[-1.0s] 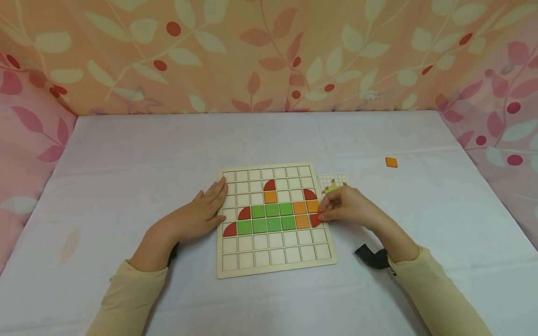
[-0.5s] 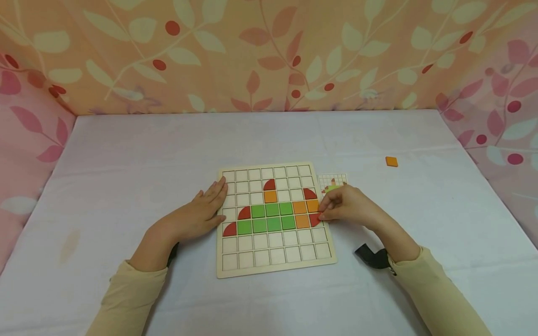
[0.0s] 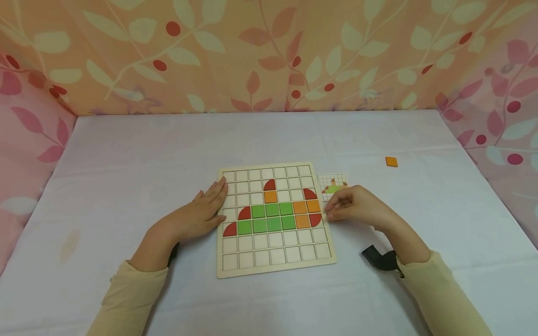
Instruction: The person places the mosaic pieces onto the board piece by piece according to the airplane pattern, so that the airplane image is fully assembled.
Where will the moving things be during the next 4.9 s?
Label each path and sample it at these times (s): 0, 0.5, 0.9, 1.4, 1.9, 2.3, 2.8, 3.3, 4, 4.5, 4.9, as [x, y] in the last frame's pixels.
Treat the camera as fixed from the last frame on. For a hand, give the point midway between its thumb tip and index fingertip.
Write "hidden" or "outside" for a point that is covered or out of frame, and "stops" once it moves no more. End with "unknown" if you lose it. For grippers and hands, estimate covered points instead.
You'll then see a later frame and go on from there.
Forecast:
orange square mosaic piece: [392, 161] [392, 161] [392, 161] [392, 161] [391, 162] [390, 166] [386, 171] [375, 171] [336, 188] [304, 214] [286, 232]
right hand: [327, 216] [359, 216] [385, 194] [397, 161] [391, 162] [391, 164] [388, 172] [377, 170] [338, 187] [306, 213] [288, 231]

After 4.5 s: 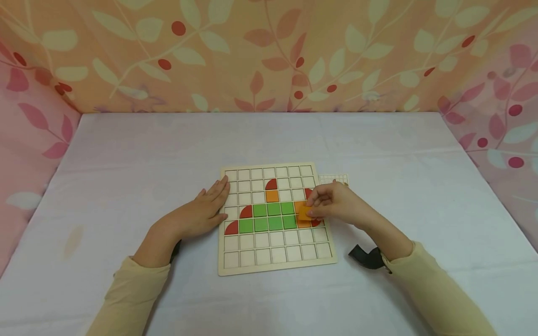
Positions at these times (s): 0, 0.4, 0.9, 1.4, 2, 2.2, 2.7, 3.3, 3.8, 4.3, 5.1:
orange square mosaic piece: [305, 214] [287, 231] [281, 238] stops
red quarter-circle mosaic piece: [380, 225] [380, 225] [380, 225] [380, 225] [378, 224] [378, 224] [377, 223] [379, 225] [375, 225] [377, 222] [319, 232]
right hand: [307, 213] [290, 230] [284, 237] [285, 238] [326, 227] [344, 225] [375, 224] [380, 229] [375, 230] [379, 220] [323, 231]

